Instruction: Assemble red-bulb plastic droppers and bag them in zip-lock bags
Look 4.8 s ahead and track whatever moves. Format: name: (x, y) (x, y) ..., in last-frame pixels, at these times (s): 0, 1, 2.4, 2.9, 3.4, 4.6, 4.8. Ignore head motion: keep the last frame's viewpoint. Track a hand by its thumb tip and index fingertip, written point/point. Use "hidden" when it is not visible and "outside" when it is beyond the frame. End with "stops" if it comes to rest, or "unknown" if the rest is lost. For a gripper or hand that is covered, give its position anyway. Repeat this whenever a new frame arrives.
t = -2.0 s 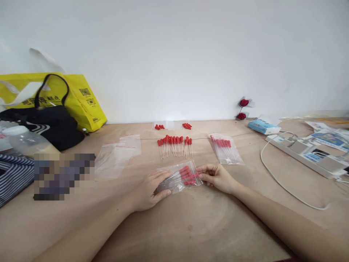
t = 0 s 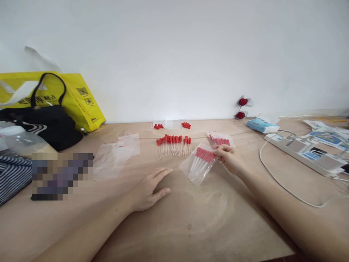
clear zip-lock bag: (200, 163) (229, 153) stops
clear zip-lock bag: (113, 161) (126, 160) (169, 184) (173, 183) (175, 182) (178, 178) (178, 178)
red-bulb plastic dropper: hidden (190, 147) (190, 146) (198, 164) (186, 173) (178, 175) (177, 175)
left hand: (168, 189)/(173, 171) (144, 170)/(133, 162) (173, 197)/(172, 172) (177, 194)/(174, 169) (178, 193)/(176, 167) (168, 189)/(170, 172) (168, 189)/(171, 173)
right hand: (214, 153)/(221, 155) (205, 155)/(203, 155) (189, 140)/(189, 141) (207, 150)/(208, 149) (190, 170)/(193, 167) (191, 141)/(191, 142) (185, 138)/(186, 139)

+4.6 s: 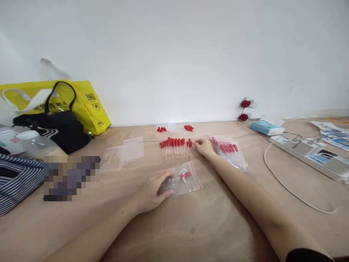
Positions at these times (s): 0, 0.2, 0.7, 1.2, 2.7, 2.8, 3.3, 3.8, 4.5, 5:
red-bulb plastic dropper: (190, 149) (190, 148) (204, 155) (191, 173) (180, 179) (180, 179) (180, 180) hidden hidden hidden
red-bulb plastic dropper: hidden hidden (190, 149) (190, 149) (194, 150) (200, 152) (196, 169) (183, 183) (180, 179) (180, 180)
red-bulb plastic dropper: hidden hidden (188, 149) (188, 149) (188, 149) (188, 149) (188, 149) (188, 149) (189, 149) (201, 153)
right hand: (194, 143)/(193, 144) (188, 140)/(189, 141) (214, 140)/(214, 145) (200, 164)/(202, 165) (197, 138)/(197, 142) (204, 138)/(204, 140) (206, 162)/(207, 160) (191, 182)/(191, 182) (190, 143)/(191, 143) (207, 141)/(207, 143)

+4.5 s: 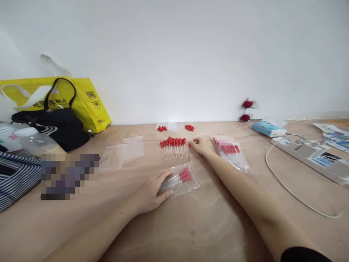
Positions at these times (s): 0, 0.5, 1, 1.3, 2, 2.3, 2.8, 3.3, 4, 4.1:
red-bulb plastic dropper: (190, 149) (202, 154) (197, 170) (187, 180) (183, 185) hidden hidden hidden hidden hidden
red-bulb plastic dropper: hidden hidden hidden hidden hidden (185, 146) (184, 146) (195, 145) (205, 164) (204, 166)
right hand: (191, 143)/(192, 144) (208, 142)/(208, 144) (205, 162)/(208, 163) (197, 179)/(197, 175) (195, 187)/(196, 183) (192, 177)/(196, 179) (185, 142)/(187, 142) (196, 137)/(194, 136) (209, 158)/(210, 152) (209, 160)/(210, 155)

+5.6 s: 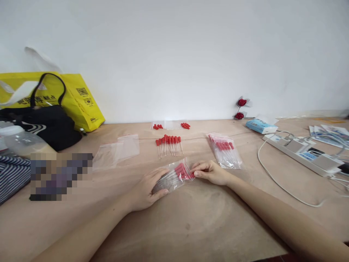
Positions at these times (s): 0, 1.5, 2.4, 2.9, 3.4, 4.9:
clear zip-lock bag: (173, 176) (173, 175) (173, 174) (176, 174) (174, 173) (201, 154)
right hand: (194, 177)/(191, 178) (189, 180)/(188, 174) (191, 174)/(189, 164) (189, 181)/(190, 174) (188, 177)/(187, 171) (209, 138)/(215, 140)

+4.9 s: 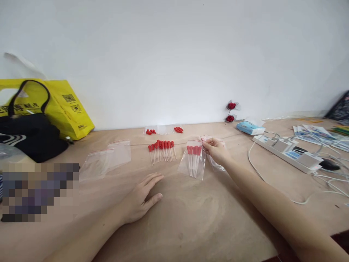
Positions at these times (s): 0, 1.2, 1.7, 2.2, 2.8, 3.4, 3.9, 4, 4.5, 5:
clear zip-lock bag: (193, 159) hidden (118, 158) stops
clear zip-lock bag: (93, 166) (93, 166) (100, 157) (100, 158) (126, 135) (180, 175) (180, 177) (179, 175) (180, 173) (176, 177)
red-bulb plastic dropper: hidden (151, 151) (151, 151) (151, 151) (151, 151) (151, 151) (151, 151) (149, 147) (156, 140) (150, 168)
right hand: (201, 143)/(207, 144) (190, 165)/(191, 162) (190, 168)/(189, 165) (189, 168)/(189, 165) (191, 164)/(190, 162) (180, 194)/(178, 160) (176, 198)/(171, 166) (175, 197)/(170, 164) (175, 198)/(171, 163) (171, 200)/(169, 165)

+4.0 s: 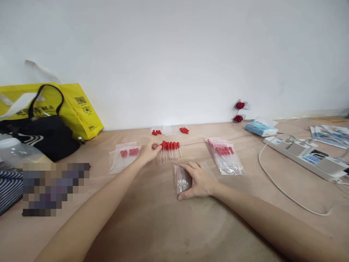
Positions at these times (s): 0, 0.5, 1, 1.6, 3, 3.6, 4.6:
red-bulb plastic dropper: (156, 148) (162, 141) (157, 170) (177, 179) (182, 177) (181, 181) (181, 178)
red-bulb plastic dropper: hidden hidden (157, 155) (157, 155) hidden (147, 173) (181, 180)
left hand: (163, 148)/(160, 148) (165, 137)/(162, 140) (150, 161)/(146, 165) (175, 182)/(176, 180) unknown
right hand: (182, 200)/(177, 165) (181, 200)/(177, 165) (177, 202)/(175, 166) (174, 201)/(173, 167) (187, 195)/(182, 170) stops

